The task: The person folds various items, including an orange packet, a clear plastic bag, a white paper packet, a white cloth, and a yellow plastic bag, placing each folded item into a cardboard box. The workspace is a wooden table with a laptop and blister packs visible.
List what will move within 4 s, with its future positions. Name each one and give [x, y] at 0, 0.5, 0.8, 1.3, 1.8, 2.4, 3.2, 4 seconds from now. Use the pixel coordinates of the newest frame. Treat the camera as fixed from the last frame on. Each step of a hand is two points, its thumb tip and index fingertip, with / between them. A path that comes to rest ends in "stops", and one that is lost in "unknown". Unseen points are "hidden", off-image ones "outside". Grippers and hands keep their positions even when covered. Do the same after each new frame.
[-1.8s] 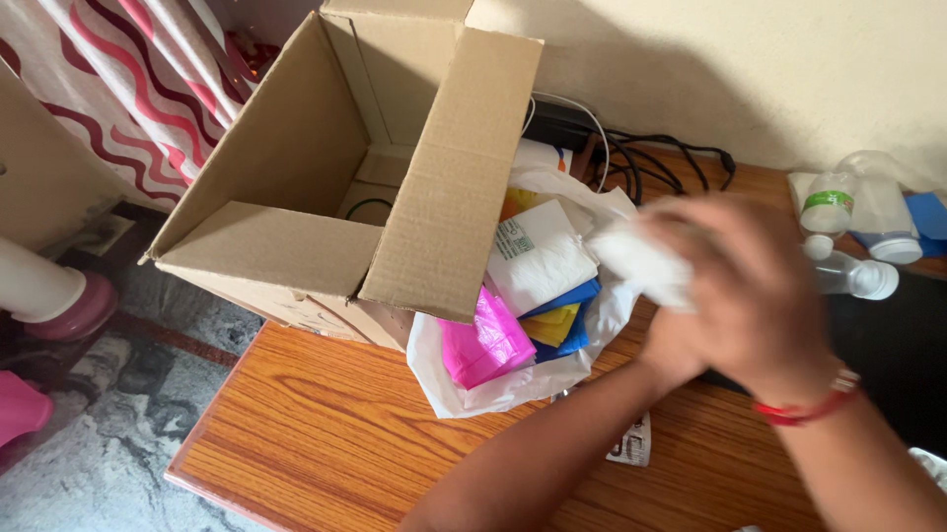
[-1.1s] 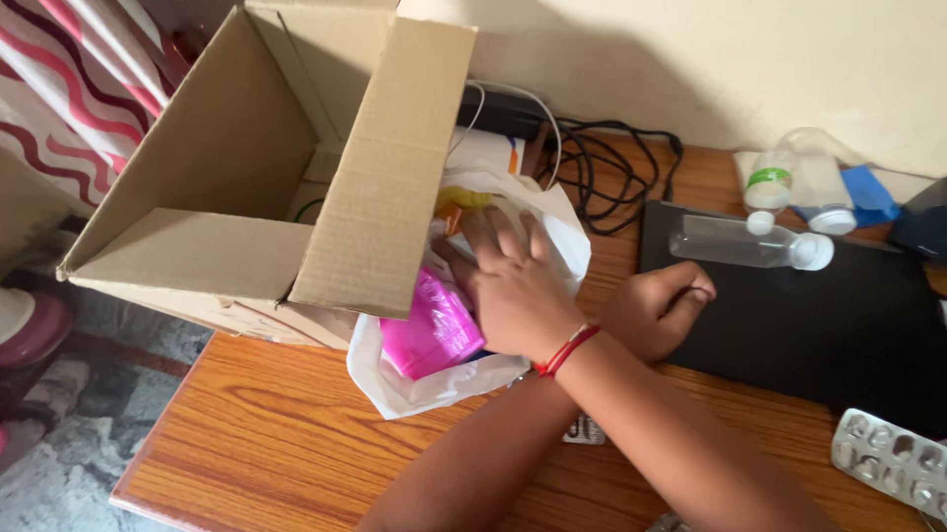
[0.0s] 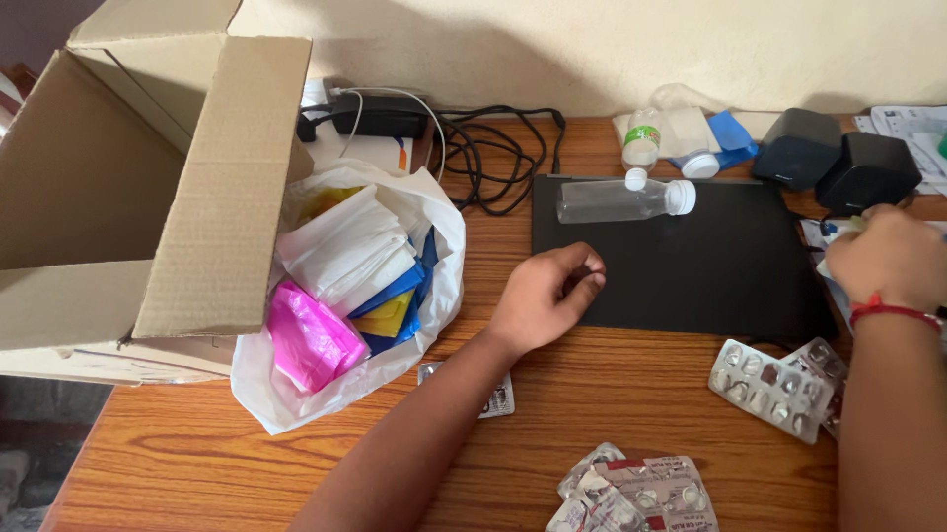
yellow plastic bag: [855, 226] [764, 238] [683, 249] [691, 277] [600, 267] [583, 263] [631, 264] [669, 266]
left hand: [598, 280]/[594, 273] [598, 284]/[595, 274] [589, 257]/[572, 218] [589, 268]/[558, 193] [561, 248]/[539, 198] [536, 243]/[522, 201] stops

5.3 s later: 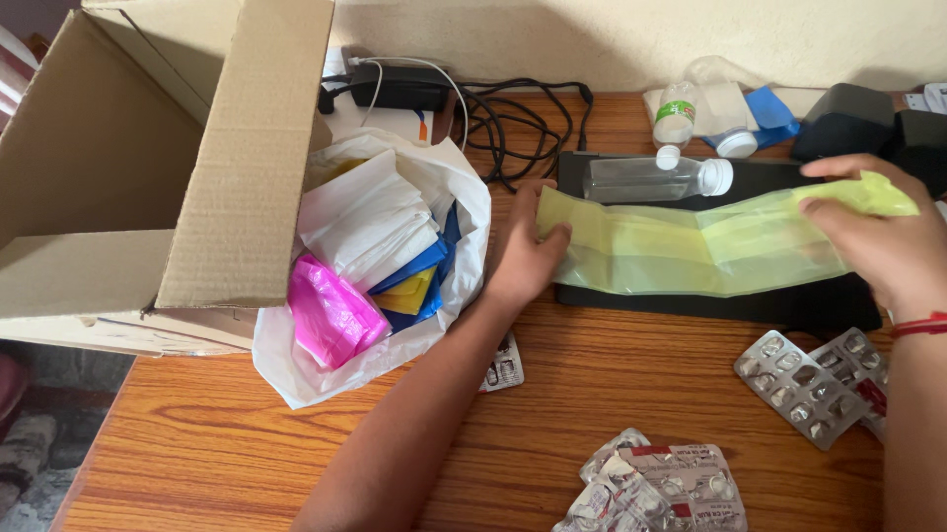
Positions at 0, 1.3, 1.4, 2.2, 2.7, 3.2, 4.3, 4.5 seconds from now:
yellow plastic bag: [707, 245] [653, 250] [651, 252] [656, 250] [661, 267] [636, 237] [343, 223] [374, 240]
left hand: [564, 226]/[552, 183] [598, 251]/[585, 207] [595, 260]/[572, 203] [634, 282]/[631, 248] [631, 271]/[611, 189] [584, 237]/[532, 160] [623, 283]/[636, 243] [629, 283]/[636, 244]
right hand: [800, 206]/[801, 173] [687, 273]/[702, 212] [685, 273]/[701, 213] [711, 213]/[696, 199] [673, 255]/[670, 216] [678, 237]/[668, 201] [366, 213]/[322, 194] [400, 239]/[388, 226]

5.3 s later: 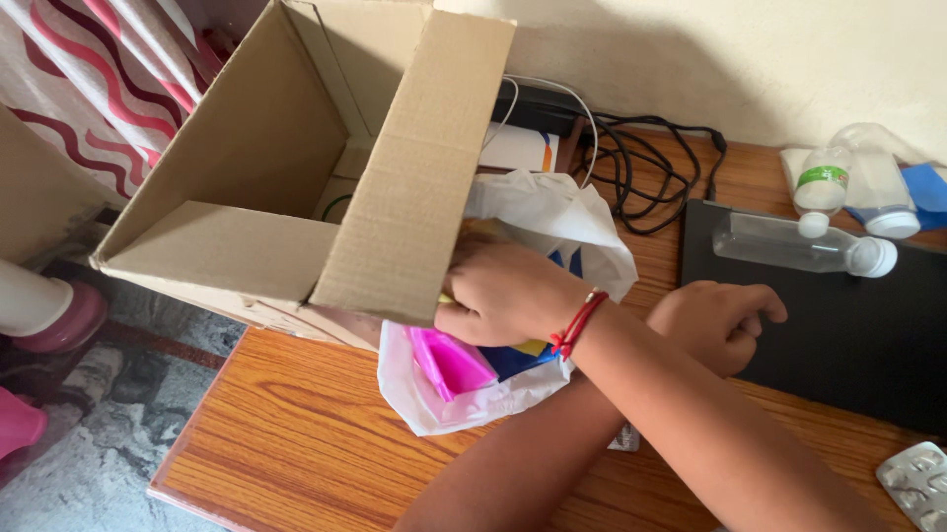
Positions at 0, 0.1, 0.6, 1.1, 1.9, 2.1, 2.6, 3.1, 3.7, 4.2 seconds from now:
yellow plastic bag: [476, 232] [442, 278] [471, 250] [503, 218] stops
white plastic bag with green print: hidden hidden hidden hidden hidden hidden outside outside outside [830, 384]
large open white carrier bag: [485, 400] [485, 400] [485, 400] [505, 379] [530, 389] stops
left hand: [742, 332]/[777, 316] [742, 332]/[777, 317] [739, 332]/[777, 312] [741, 335]/[777, 307] [736, 339]/[770, 318] [744, 329]/[774, 302] [743, 322]/[759, 302] [748, 326]/[762, 307] [760, 331]/[764, 288] [758, 309]/[754, 287]
right hand: [439, 301]/[439, 283] [434, 294]/[436, 260] [449, 266]/[443, 211] [542, 157]/[537, 140] outside outside outside outside outside [889, 299]/[869, 278]

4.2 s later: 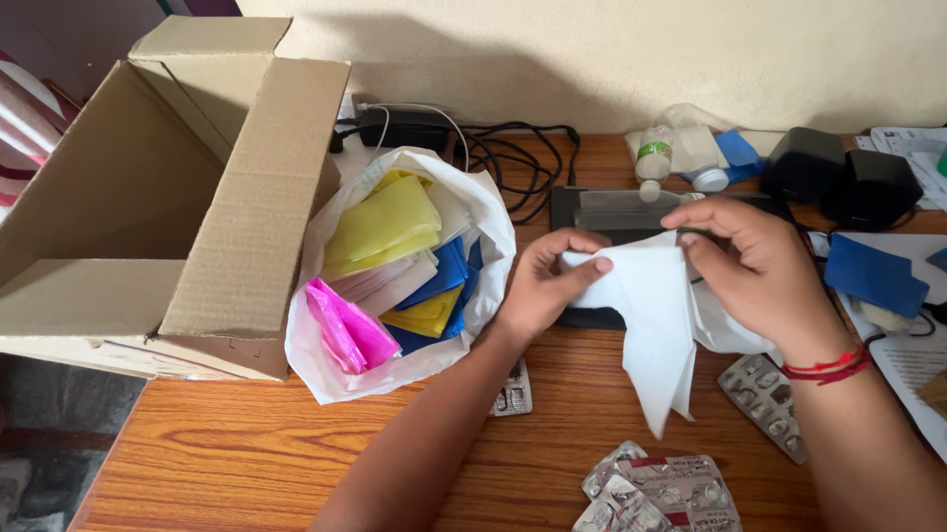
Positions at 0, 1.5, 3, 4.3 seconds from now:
white plastic bag with green print: [658, 310] [695, 309] [666, 283] [706, 338]
left hand: [609, 264]/[605, 247] [586, 199]/[562, 168] [596, 209]/[600, 212] [701, 270]/[690, 227]
right hand: [693, 236]/[676, 222] [737, 278]/[705, 230] [721, 214]/[736, 176] [678, 258]/[681, 234]

